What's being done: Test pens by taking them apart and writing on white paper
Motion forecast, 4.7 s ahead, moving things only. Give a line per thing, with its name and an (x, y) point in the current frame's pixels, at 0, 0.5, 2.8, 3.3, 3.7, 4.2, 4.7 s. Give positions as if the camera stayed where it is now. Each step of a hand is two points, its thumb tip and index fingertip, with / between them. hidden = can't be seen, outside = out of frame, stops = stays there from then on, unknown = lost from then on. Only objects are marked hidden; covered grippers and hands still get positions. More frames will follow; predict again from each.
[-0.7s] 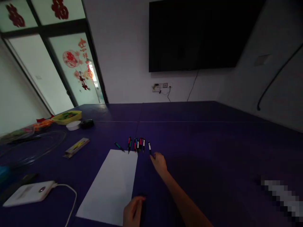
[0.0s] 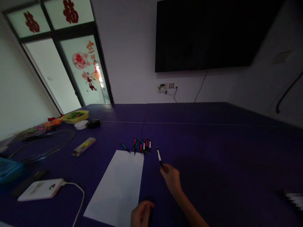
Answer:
white and black pen (barrel): (159, 156) (171, 183) (176, 185) (177, 185) (172, 181) (178, 188) (173, 185)
smartphone with lit screen: (295, 201) (295, 201) hidden outside stops
right hand: (162, 168)/(160, 170) (174, 206)/(172, 207) unknown

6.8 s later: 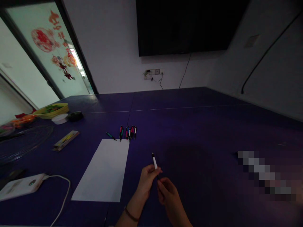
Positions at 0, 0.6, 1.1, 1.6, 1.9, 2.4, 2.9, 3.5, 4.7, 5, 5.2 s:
white and black pen (barrel): (155, 163) (155, 162) (154, 160) (151, 157) (149, 155) (146, 150) (149, 153) (152, 157) (159, 161) (159, 165) (159, 165)
black pen grip section: hidden hidden hidden (157, 177) (156, 181) (158, 183) (164, 169) hidden hidden (165, 169) (165, 169)
left hand: (161, 169)/(160, 171) (160, 168)/(161, 169) (159, 165)/(155, 167) (158, 162)/(155, 163) (156, 160)/(153, 161) (152, 153)/(149, 154) (155, 157)/(152, 158) (158, 162)/(154, 163) (153, 163)/(151, 164) (150, 161)/(149, 165) (149, 162)/(148, 166)
right hand: (159, 181)/(160, 184) (158, 180)/(158, 184) (156, 182)/(156, 186) (156, 181)/(154, 181) (156, 182)/(154, 182) (159, 184)/(156, 184) (164, 171)/(161, 169) (158, 161)/(158, 160) (159, 164)/(160, 167) (162, 187)/(161, 189) (165, 209)/(161, 210)

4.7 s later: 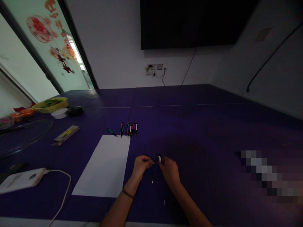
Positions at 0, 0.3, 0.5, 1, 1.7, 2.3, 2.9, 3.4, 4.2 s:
white and black pen (barrel): (160, 158) (160, 162) (160, 162) (160, 161) (165, 158) (165, 158) (164, 162) (167, 163) (171, 158)
black pen grip section: hidden (166, 166) (166, 166) (166, 166) (166, 166) (166, 166) (169, 166) (177, 161) (176, 170)
left hand: (154, 160)/(152, 161) (151, 158)/(150, 162) (150, 159)/(149, 163) (154, 158)/(159, 155) (164, 161)/(170, 159) (163, 161)/(168, 159) (160, 161)/(166, 160) (166, 160)/(169, 160) (165, 155)/(173, 153)
right hand: (160, 161)/(160, 164) (163, 184)/(162, 186) (165, 205)/(161, 206) (169, 182)/(168, 184) (171, 160)/(167, 161) (173, 160)/(169, 157) (169, 166)/(167, 164) (177, 162)/(175, 161) (165, 173)/(162, 172)

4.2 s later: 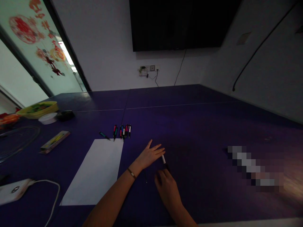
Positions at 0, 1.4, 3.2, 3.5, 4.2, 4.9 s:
black pen grip section: (168, 168) (168, 168) (168, 168) (168, 168) (169, 173) (162, 176)
thin pen ink refill: (147, 177) (157, 159) (157, 162) stops
left hand: (158, 156)/(165, 153) (146, 166)/(145, 167) (141, 168)/(141, 161) (117, 179)/(119, 168) (126, 184)/(130, 174) (161, 175)/(160, 169)
right hand: (158, 174)/(156, 173) (160, 164)/(158, 166) unknown

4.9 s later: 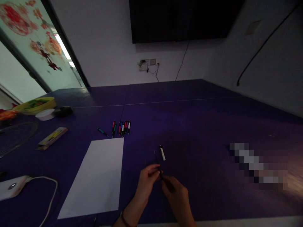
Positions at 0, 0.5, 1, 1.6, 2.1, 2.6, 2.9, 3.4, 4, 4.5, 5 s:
black pen grip section: (161, 173) (159, 173) (159, 174) (158, 176) (159, 174) (160, 173) (156, 169) (156, 168) (159, 173) (161, 183) (169, 170)
small silver pen tip: hidden hidden hidden hidden hidden hidden (162, 175) (167, 171) (170, 171) stops
left hand: (160, 172)/(160, 165) (156, 171)/(155, 164) (155, 171)/(155, 169) (156, 170)/(159, 170) (157, 168)/(159, 168) (158, 166)/(157, 167) (154, 162)/(153, 163) (152, 161)/(153, 160) (155, 165)/(157, 164) (150, 158)/(150, 158) (151, 158)/(150, 157)
right hand: (162, 182)/(160, 180) (162, 179)/(159, 177) (162, 180)/(161, 189) (161, 181)/(159, 189) (164, 174)/(160, 185) (163, 174)/(159, 183) (163, 176)/(162, 181) (167, 170)/(166, 170) (160, 175)/(157, 176) (158, 184)/(154, 183) (166, 166)/(165, 164)

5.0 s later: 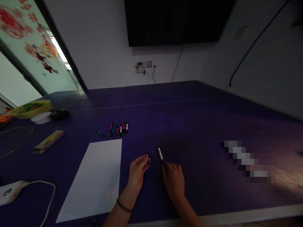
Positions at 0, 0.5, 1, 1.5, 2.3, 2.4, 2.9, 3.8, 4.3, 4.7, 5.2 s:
white and black pen (barrel): (160, 153) (160, 153) (160, 143) stops
black pen grip section: (166, 168) (165, 164) (163, 158) stops
thin pen ink refill: (155, 161) (155, 161) (155, 161) (155, 161) (155, 161) (155, 161) (155, 161) (150, 147) (148, 148) (146, 148) (141, 154)
left hand: (148, 158)/(148, 157) (154, 162)/(153, 161) (160, 156)/(159, 155) (163, 151)/(160, 151) (136, 181)/(135, 168) (136, 181)/(135, 169) (136, 161)/(139, 157) (146, 163)/(147, 166) (148, 163)/(146, 164) (149, 164)/(148, 162) (148, 163)/(145, 162)
right hand: (164, 165)/(163, 163) (163, 160)/(165, 161) (161, 146)/(163, 147) (170, 151)/(171, 156) (174, 182)/(170, 173) (173, 182)/(171, 172) (169, 158)/(167, 156) (155, 151)/(155, 153) (154, 153)/(155, 155) (150, 157)/(151, 158) (146, 161)/(145, 166)

